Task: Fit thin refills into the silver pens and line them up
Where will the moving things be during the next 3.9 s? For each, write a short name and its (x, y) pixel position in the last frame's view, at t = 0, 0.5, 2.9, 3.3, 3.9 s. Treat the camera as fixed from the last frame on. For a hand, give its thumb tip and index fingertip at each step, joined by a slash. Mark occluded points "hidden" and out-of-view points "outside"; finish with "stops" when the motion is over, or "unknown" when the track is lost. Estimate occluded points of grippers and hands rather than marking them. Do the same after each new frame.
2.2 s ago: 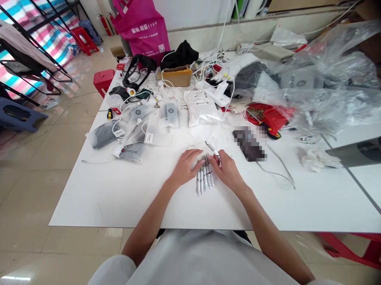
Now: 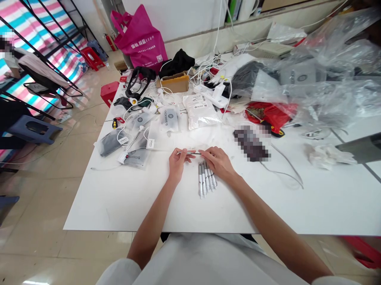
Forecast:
silver pen: (201, 154) (208, 150) (176, 149) (182, 150) (187, 152)
left hand: (186, 149)/(184, 155) (179, 146)/(181, 150) (177, 148)/(182, 146) (182, 149)/(184, 152) (186, 150)/(189, 153)

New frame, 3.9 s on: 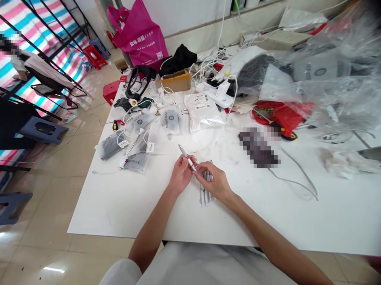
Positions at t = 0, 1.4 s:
left hand: (186, 157)/(189, 159) (194, 163)/(199, 162)
right hand: (196, 173)/(197, 169) (203, 169)/(201, 177)

